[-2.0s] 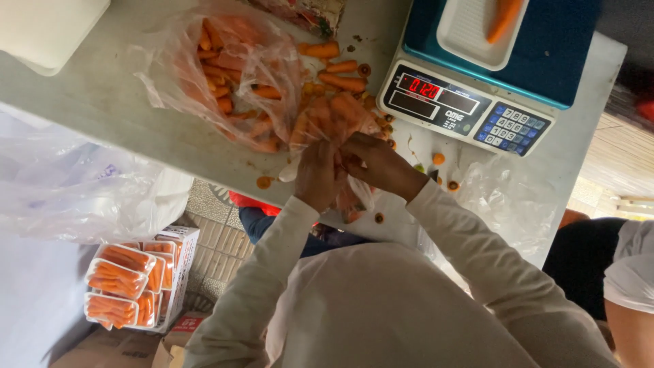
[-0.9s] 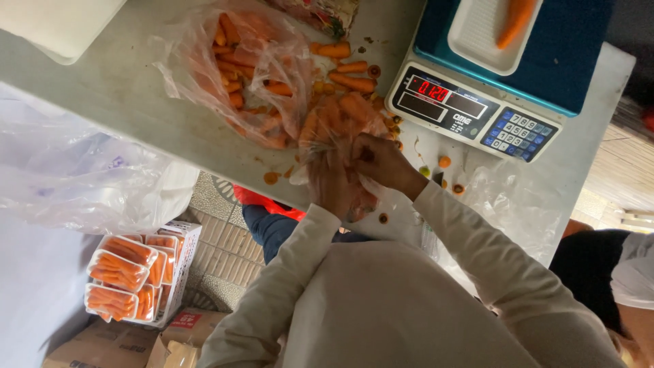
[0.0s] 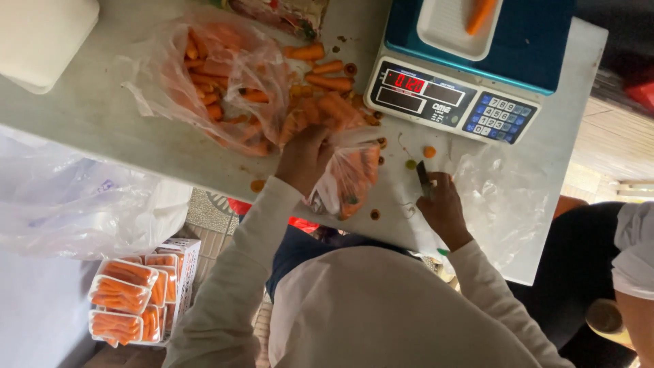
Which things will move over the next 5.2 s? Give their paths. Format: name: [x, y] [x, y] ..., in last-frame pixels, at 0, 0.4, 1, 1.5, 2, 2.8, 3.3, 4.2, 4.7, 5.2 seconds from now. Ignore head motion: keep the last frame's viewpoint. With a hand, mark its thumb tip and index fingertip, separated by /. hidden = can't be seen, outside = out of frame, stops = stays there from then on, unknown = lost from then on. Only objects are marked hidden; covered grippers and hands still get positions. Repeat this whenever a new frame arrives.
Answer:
small knotted plastic bag of carrots: [342, 158] [336, 164] [337, 157] [338, 158] [337, 144] [327, 141] [330, 144] [318, 101] [323, 128] [322, 137]
green-handled knife: [426, 186] [374, 186] [395, 150] [416, 180] stops
left hand: [331, 148]/[325, 150] [333, 152]/[329, 154] [328, 147]/[319, 147] [336, 146]/[325, 145] [331, 126]/[328, 113] [328, 157]/[313, 110] [309, 132]/[318, 121] [315, 122]/[304, 79] [324, 93]/[320, 87] [324, 100]/[316, 103]
right hand: [423, 201]/[431, 177] [377, 193]/[370, 174] [396, 159]/[398, 149] [365, 161]/[358, 150] [334, 185]/[335, 194] [326, 156]/[339, 106] [352, 126]/[335, 121] [391, 136]/[388, 119] [346, 173]/[349, 146] [351, 139]/[355, 121]

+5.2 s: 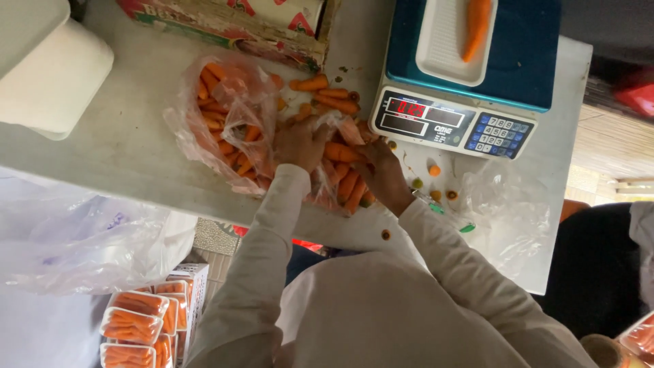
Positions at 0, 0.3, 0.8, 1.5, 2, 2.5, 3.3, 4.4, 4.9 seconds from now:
green-handled knife: [427, 202] [423, 199] [419, 196] [448, 213] [454, 221] [463, 212] [456, 195] [437, 198] [469, 198]
thick tapered carrot: [344, 153] [382, 158] [368, 190] [399, 198] [404, 198] [407, 195] [426, 110] [461, 43] [461, 43]
blunt orange carrot: hidden hidden hidden hidden hidden hidden hidden [364, 175] [408, 190]
left hand: [326, 125]/[318, 128] [346, 165]/[329, 142] [374, 202]/[367, 177] [413, 208]/[406, 187] [419, 215]/[413, 185] [424, 210]/[416, 183] [442, 99]/[435, 101] [367, 196]/[369, 168] [397, 200]/[409, 178]
right hand: [354, 160]/[357, 143] [395, 171]/[385, 168] [426, 209]/[429, 191] [442, 203]/[428, 176] [430, 232]/[424, 189] [432, 219]/[424, 185] [439, 190]/[429, 178] [418, 195]/[410, 176] [440, 211]/[427, 172]

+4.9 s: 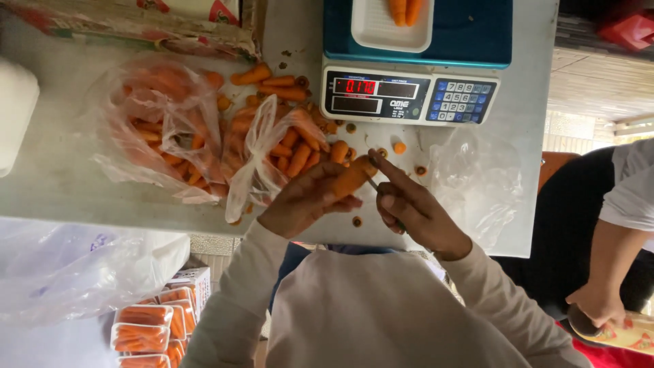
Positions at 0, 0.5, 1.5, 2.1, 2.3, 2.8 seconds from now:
green-handled knife: [378, 190] [381, 212] [421, 198] [408, 193] [408, 198] [396, 201]
blunt orange carrot: [349, 179] [353, 192] [365, 168] [376, 1] [387, 10] [387, 10]
left hand: [337, 192]/[351, 166] [364, 205]/[366, 181] [378, 171]/[378, 146] outside [385, 18]/[372, 26] [327, 164]/[313, 148]
right hand: [387, 196]/[371, 156] [393, 224]/[373, 175] [415, 166]/[396, 140] [400, 166]/[394, 157] [400, 166]/[394, 155] [390, 172]/[382, 153]

